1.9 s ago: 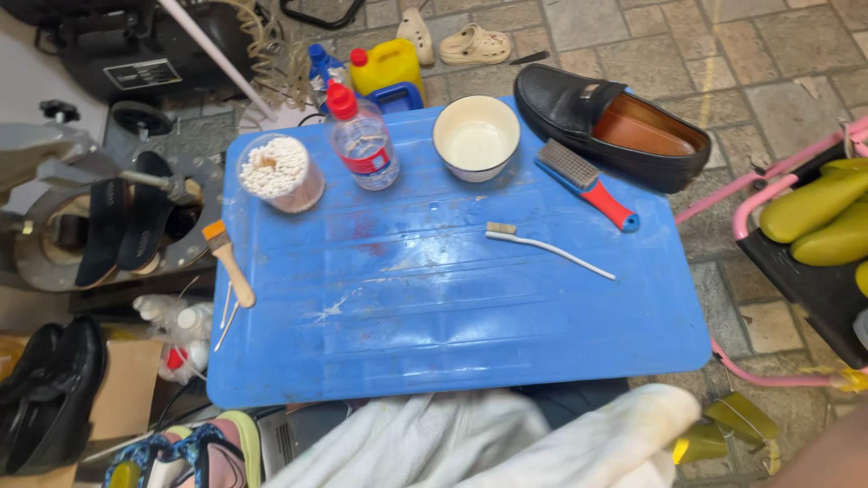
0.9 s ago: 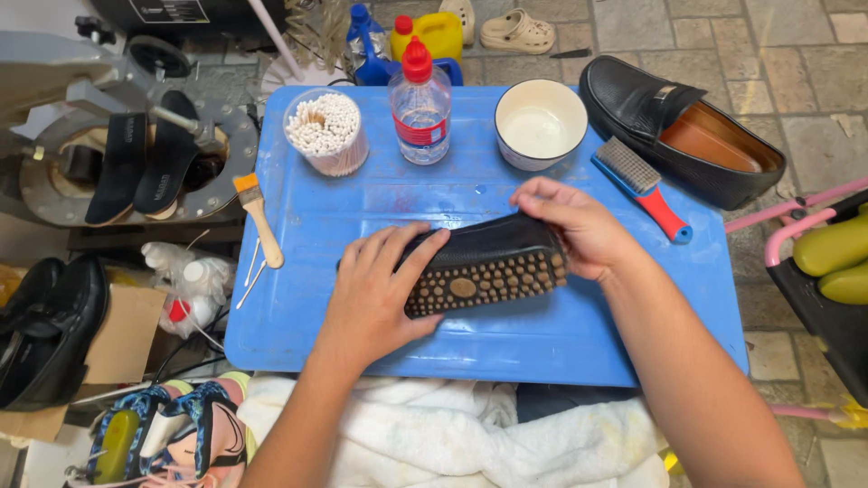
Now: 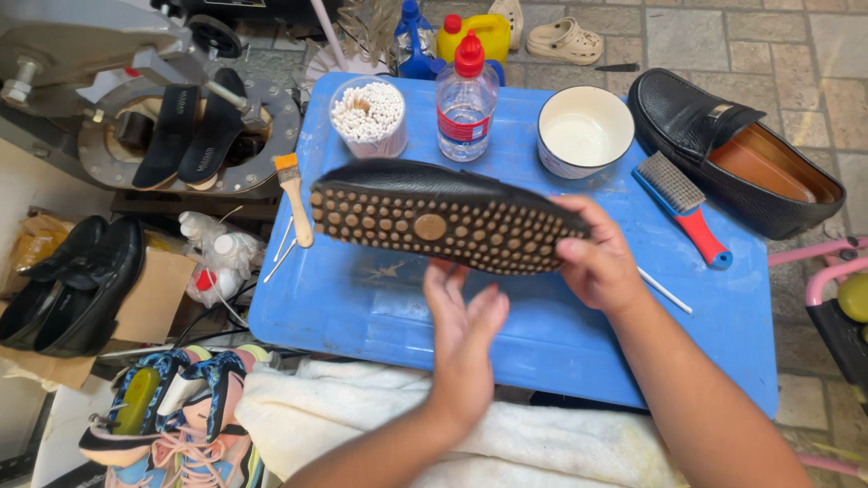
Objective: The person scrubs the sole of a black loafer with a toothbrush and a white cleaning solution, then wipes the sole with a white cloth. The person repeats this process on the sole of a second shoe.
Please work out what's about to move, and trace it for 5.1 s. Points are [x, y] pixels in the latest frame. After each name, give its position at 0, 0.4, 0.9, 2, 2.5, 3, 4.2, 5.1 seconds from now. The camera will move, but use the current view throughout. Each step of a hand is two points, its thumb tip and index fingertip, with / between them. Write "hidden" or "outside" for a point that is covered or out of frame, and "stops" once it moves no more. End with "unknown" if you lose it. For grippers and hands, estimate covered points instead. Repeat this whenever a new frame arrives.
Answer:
black loafer with studded sole: [448, 218] [440, 246] [487, 245] [457, 244] stops
white toothbrush: [654, 283] [654, 283] [654, 283] [589, 151] [593, 233] [571, 258] [539, 270] [541, 264]
left hand: [499, 303]/[449, 250] [543, 278]/[551, 283] [495, 293]/[503, 182] [498, 284]/[488, 178] [500, 285]/[485, 179] [506, 283]/[486, 184] [507, 280]/[478, 185] [508, 277]/[476, 182]
right hand: [558, 249]/[544, 208] [562, 231]/[547, 214] [582, 224]/[582, 201] [618, 140]/[608, 139] [598, 236]/[603, 218] [574, 266]/[577, 247] [560, 278]/[561, 262] [563, 273]/[563, 259]

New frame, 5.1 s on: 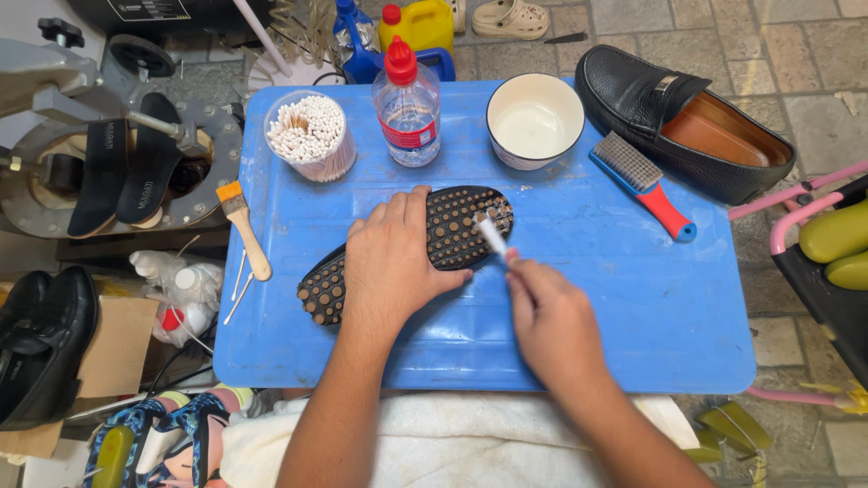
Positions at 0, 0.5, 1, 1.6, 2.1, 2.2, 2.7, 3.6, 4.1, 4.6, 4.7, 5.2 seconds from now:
black loafer with studded sole: [408, 252] [408, 254] [408, 253] [406, 255] [409, 261] [408, 261] [408, 260] [410, 271] stops
white toothbrush: [506, 255] [530, 235] [514, 237] [519, 238] [561, 133] [549, 124] [557, 155] [518, 228] [504, 241] [506, 239] [471, 268] [506, 243]
right hand: [518, 270]/[517, 255] [542, 248]/[542, 240] [535, 245]/[521, 241] [535, 249]/[517, 243] [580, 127]/[572, 120] [567, 121]/[563, 114] [566, 173]/[560, 157] [512, 249]/[512, 225] [513, 256]/[513, 232] [502, 266]/[497, 242] [488, 282]/[482, 257] [510, 265]/[507, 244]

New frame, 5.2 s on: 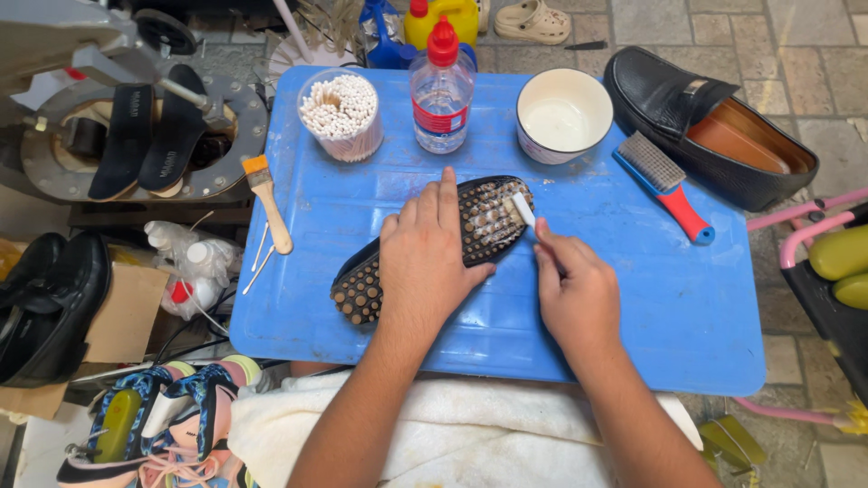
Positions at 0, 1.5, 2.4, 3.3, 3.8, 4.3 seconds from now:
black loafer with studded sole: [434, 247] [437, 236] [442, 238] [440, 233] stops
white toothbrush: [536, 228] [504, 259] [579, 126] [545, 233] [510, 251] [560, 227]
left hand: [488, 276]/[444, 168] [452, 289]/[409, 199] [455, 284]/[407, 196] [458, 280]/[410, 192] stops
right hand: [538, 249]/[536, 228] [517, 276]/[513, 258] [599, 134]/[589, 121] [541, 250]/[544, 234] [520, 264]/[521, 249] [570, 243]/[559, 231]

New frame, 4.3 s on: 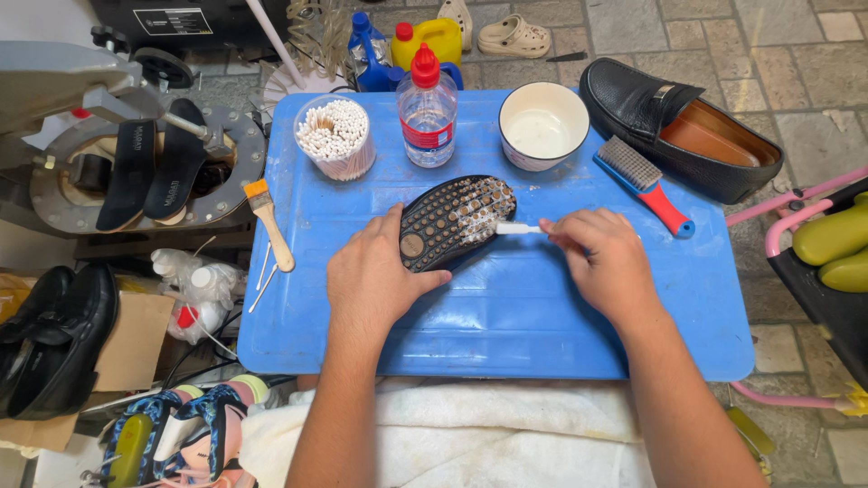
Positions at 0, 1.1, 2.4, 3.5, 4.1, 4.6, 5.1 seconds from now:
black loafer with studded sole: [425, 240] [426, 241] [433, 254] [435, 253] [434, 253] [438, 253] [433, 243]
white toothbrush: [540, 229] [496, 233] [500, 222] [548, 144] [540, 227] [514, 229] [493, 255]
left hand: [447, 284]/[394, 203] [450, 286]/[395, 206] [454, 296]/[404, 217] [454, 294]/[409, 221] [452, 294]/[409, 221] [455, 295]/[412, 220] [450, 291]/[402, 213]
right hand: [550, 244]/[539, 233] [501, 252]/[500, 239] [504, 239]/[504, 227] [561, 141]/[565, 136] [543, 234]/[540, 217] [517, 247]/[518, 232] [505, 268]/[505, 253]

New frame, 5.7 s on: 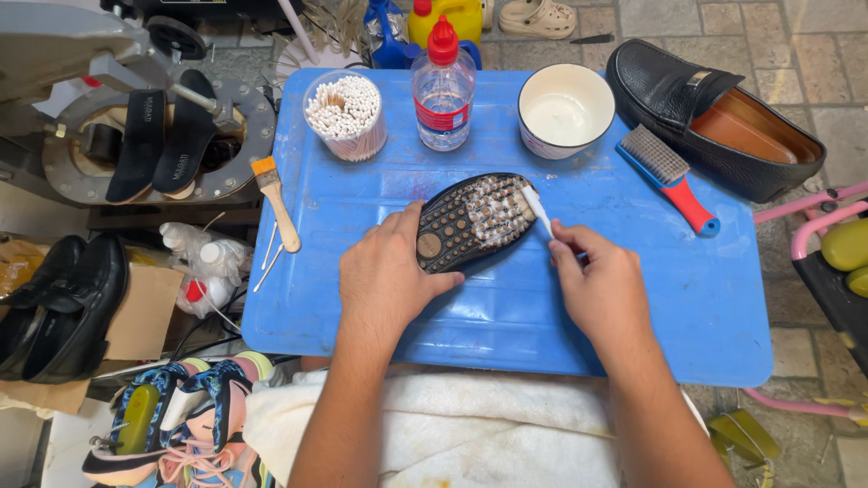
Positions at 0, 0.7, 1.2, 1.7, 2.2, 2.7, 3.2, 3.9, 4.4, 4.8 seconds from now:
white toothbrush: [549, 229] [546, 219] [515, 218] [467, 244] [485, 231] [498, 220] [485, 249] [472, 271] [473, 269] [477, 289]
right hand: [553, 247]/[554, 230] [552, 237]/[552, 219] [516, 236]/[516, 222] [483, 259]/[481, 247] [492, 254]/[487, 241] [500, 239]/[498, 226] [491, 272]/[489, 251] [477, 294]/[477, 272] [478, 296]/[478, 274] [484, 312]/[483, 291]

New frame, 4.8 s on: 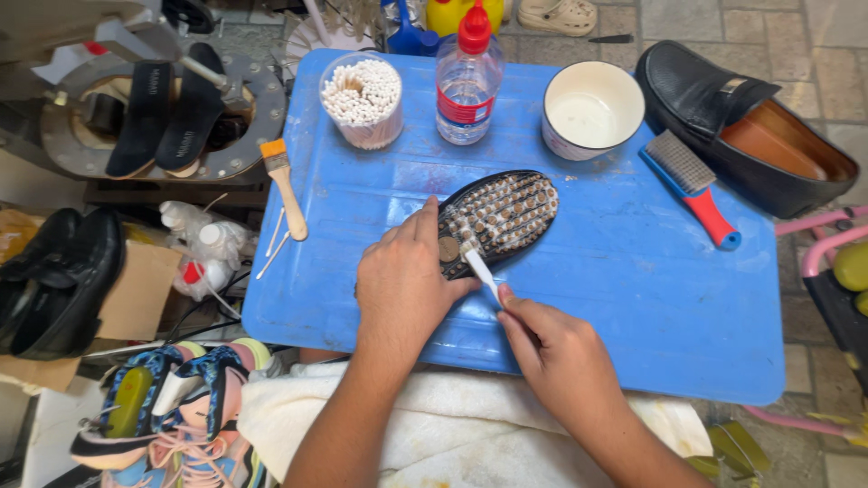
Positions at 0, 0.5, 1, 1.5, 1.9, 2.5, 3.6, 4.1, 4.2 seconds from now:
white toothbrush: [494, 289] [490, 273] [573, 180] [610, 121] [609, 151] [521, 264] [540, 266] [542, 273] [565, 255]
right hand: [500, 313]/[500, 292] [497, 295]/[497, 271] [574, 204]/[572, 174] [619, 125]/[616, 123] [610, 170]/[613, 150] [522, 290]/[525, 274] [538, 292]/[539, 276] [549, 291]/[553, 273] [566, 279]/[571, 262]

